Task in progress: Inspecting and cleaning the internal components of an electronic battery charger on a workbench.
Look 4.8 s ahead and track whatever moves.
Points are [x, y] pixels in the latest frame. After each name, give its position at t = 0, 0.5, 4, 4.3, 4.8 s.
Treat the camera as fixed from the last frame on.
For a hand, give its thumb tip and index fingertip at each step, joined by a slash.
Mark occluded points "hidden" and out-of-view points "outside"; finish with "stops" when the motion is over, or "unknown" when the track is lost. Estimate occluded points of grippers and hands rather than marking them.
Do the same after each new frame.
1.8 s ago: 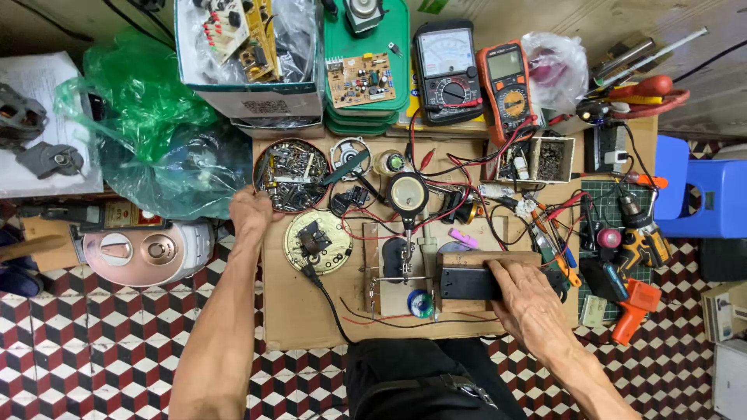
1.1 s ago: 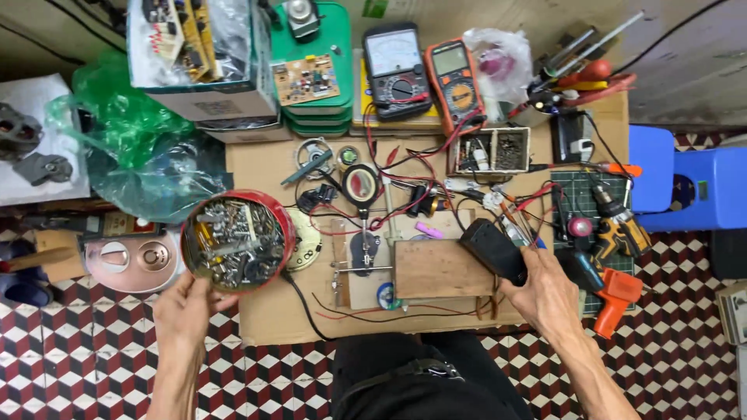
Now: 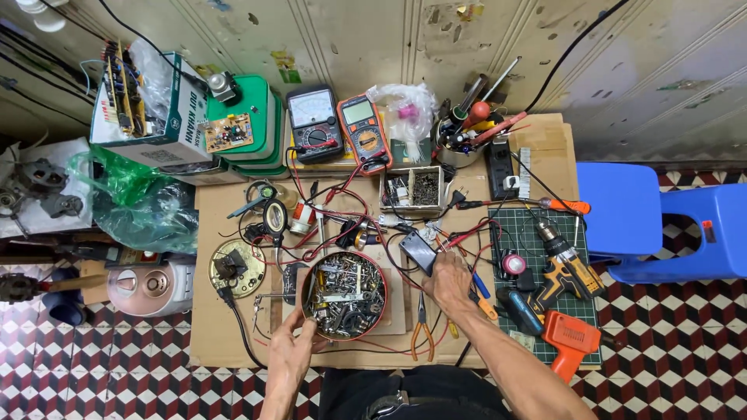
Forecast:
round red tin of screws: [344, 295] [341, 292] [359, 281] [326, 278] [326, 290]
black battery charger: [421, 254] [437, 264] [449, 273] stops
left hand: [311, 319]/[312, 305] [308, 313]/[309, 306] [337, 310]/[329, 288] [306, 304]/[294, 284] [310, 285]/[299, 263]
right hand: [429, 278]/[442, 261] [444, 289]/[455, 269] [274, 87]/[280, 74] [335, 201]/[336, 194] [345, 270]/[345, 260]

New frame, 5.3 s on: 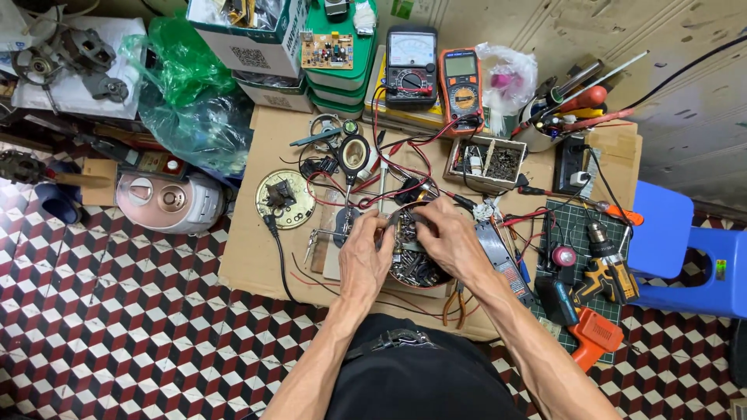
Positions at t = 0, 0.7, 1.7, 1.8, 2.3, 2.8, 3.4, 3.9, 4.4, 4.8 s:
left hand: [389, 230]/[382, 223] [456, 282]/[443, 211] [446, 284]/[440, 237] stops
right hand: [422, 225]/[418, 209] [475, 240]/[475, 233] [473, 222]/[476, 217] [472, 222]/[475, 218] [475, 221]/[478, 214] [454, 244]/[452, 235] [464, 217]/[465, 208] [468, 218]/[468, 211] [462, 223]/[462, 216] [461, 231]/[461, 226]

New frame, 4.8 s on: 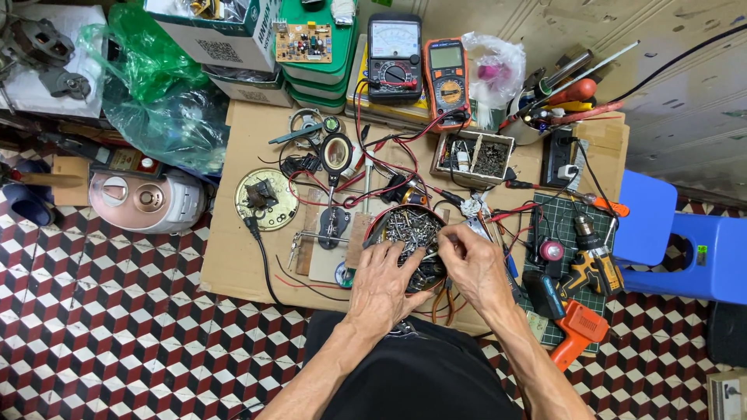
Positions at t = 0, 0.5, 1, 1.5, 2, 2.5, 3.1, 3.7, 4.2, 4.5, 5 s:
right hand: [444, 239]/[444, 233] [447, 237]/[448, 232] [448, 235]/[449, 230] [451, 230]/[451, 227] [420, 233]/[421, 223] [424, 225]/[424, 219] [433, 226]/[434, 221] [425, 232]/[426, 228] [420, 227]/[419, 220] [421, 224]/[421, 218] [426, 215]/[428, 217]

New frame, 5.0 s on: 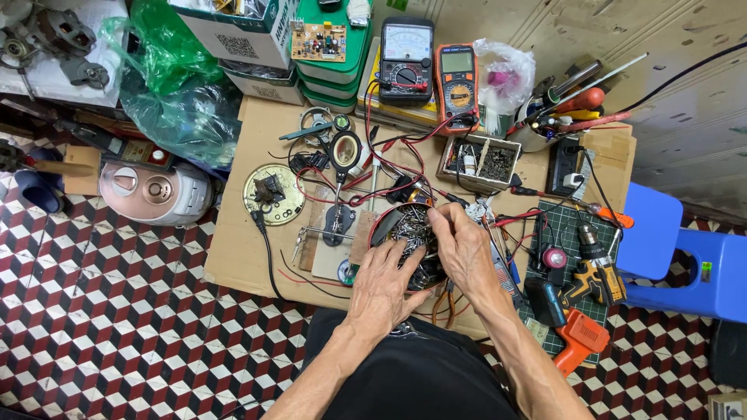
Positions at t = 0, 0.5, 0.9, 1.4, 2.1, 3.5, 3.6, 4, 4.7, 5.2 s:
small screw: hidden hidden hidden [413, 234] [431, 233] [433, 234] [436, 236] hidden hidden hidden
left hand: [427, 295]/[421, 248] [404, 275]/[392, 236] [379, 259]/[372, 229] [388, 246]/[383, 224] [424, 242]/[427, 232] [430, 248]/[436, 227] [434, 249]/[440, 228] [397, 235]/[403, 224] [367, 261]/[372, 240] [372, 270]/[371, 261]
right hand: [433, 215]/[434, 218] [406, 229]/[405, 225] [404, 227]/[412, 227] [417, 231]/[419, 239] [440, 235]/[431, 236] [441, 244]/[437, 235] [444, 247]/[440, 237] [458, 252]/[459, 233] [452, 243]/[446, 234] [483, 234]/[479, 227]

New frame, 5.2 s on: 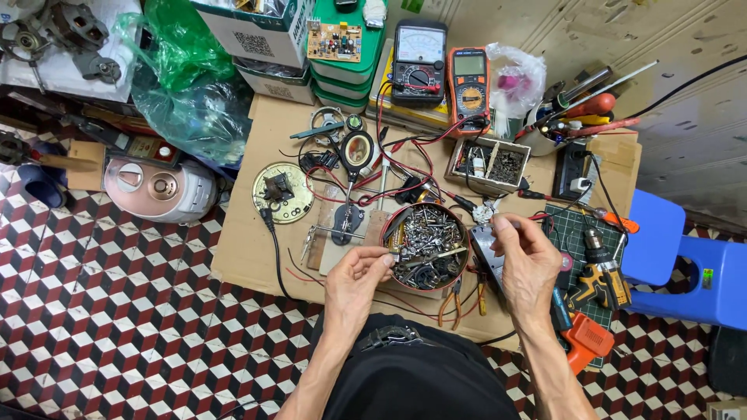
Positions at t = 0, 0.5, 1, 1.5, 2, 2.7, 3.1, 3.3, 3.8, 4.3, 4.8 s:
flat grey metal plate: hidden hidden [400, 209] [370, 216] [371, 218] [416, 210] stops
left hand: [387, 260]/[386, 251] [392, 232]/[385, 226] [387, 225]/[379, 218] [357, 234]/[352, 231] [359, 233]/[355, 229] [401, 227]/[396, 217] [394, 232]/[389, 222] [387, 236]/[382, 230] stops
right hand: [497, 225]/[493, 220] [429, 233]/[427, 225] [417, 257]/[411, 246] [426, 248]/[420, 226] [454, 210]/[450, 200] [455, 249]/[449, 238] [417, 242]/[413, 232] [432, 228]/[432, 217] [434, 228]/[432, 222] [416, 241]/[414, 235] [421, 235]/[421, 228]

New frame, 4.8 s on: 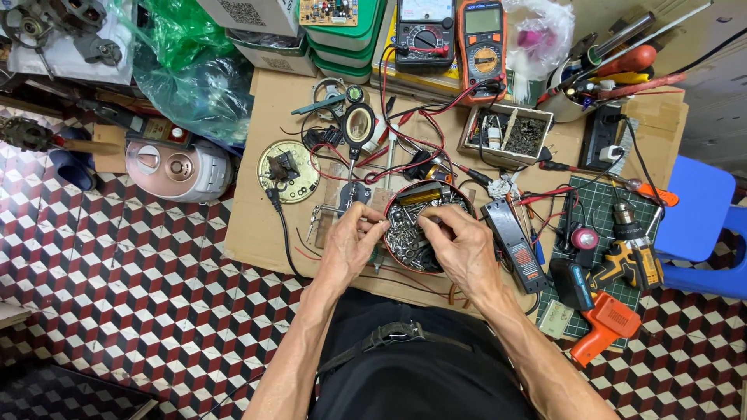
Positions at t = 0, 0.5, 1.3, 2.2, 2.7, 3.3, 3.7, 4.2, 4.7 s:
left hand: [385, 224]/[379, 222] [384, 224]/[378, 221] [379, 245]/[373, 242] [432, 266]/[423, 256] [411, 244]/[401, 231] [394, 226]/[391, 230] [394, 222]/[388, 228] [417, 267]/[407, 261] [423, 256]/[414, 253]
right hand: [422, 224]/[423, 216] [431, 229]/[431, 223] [451, 260]/[451, 256] [471, 251]/[472, 245] [468, 238]/[463, 230] [450, 249]/[447, 242] [472, 241]/[468, 236] [478, 243]/[477, 236] [468, 246]/[471, 238]

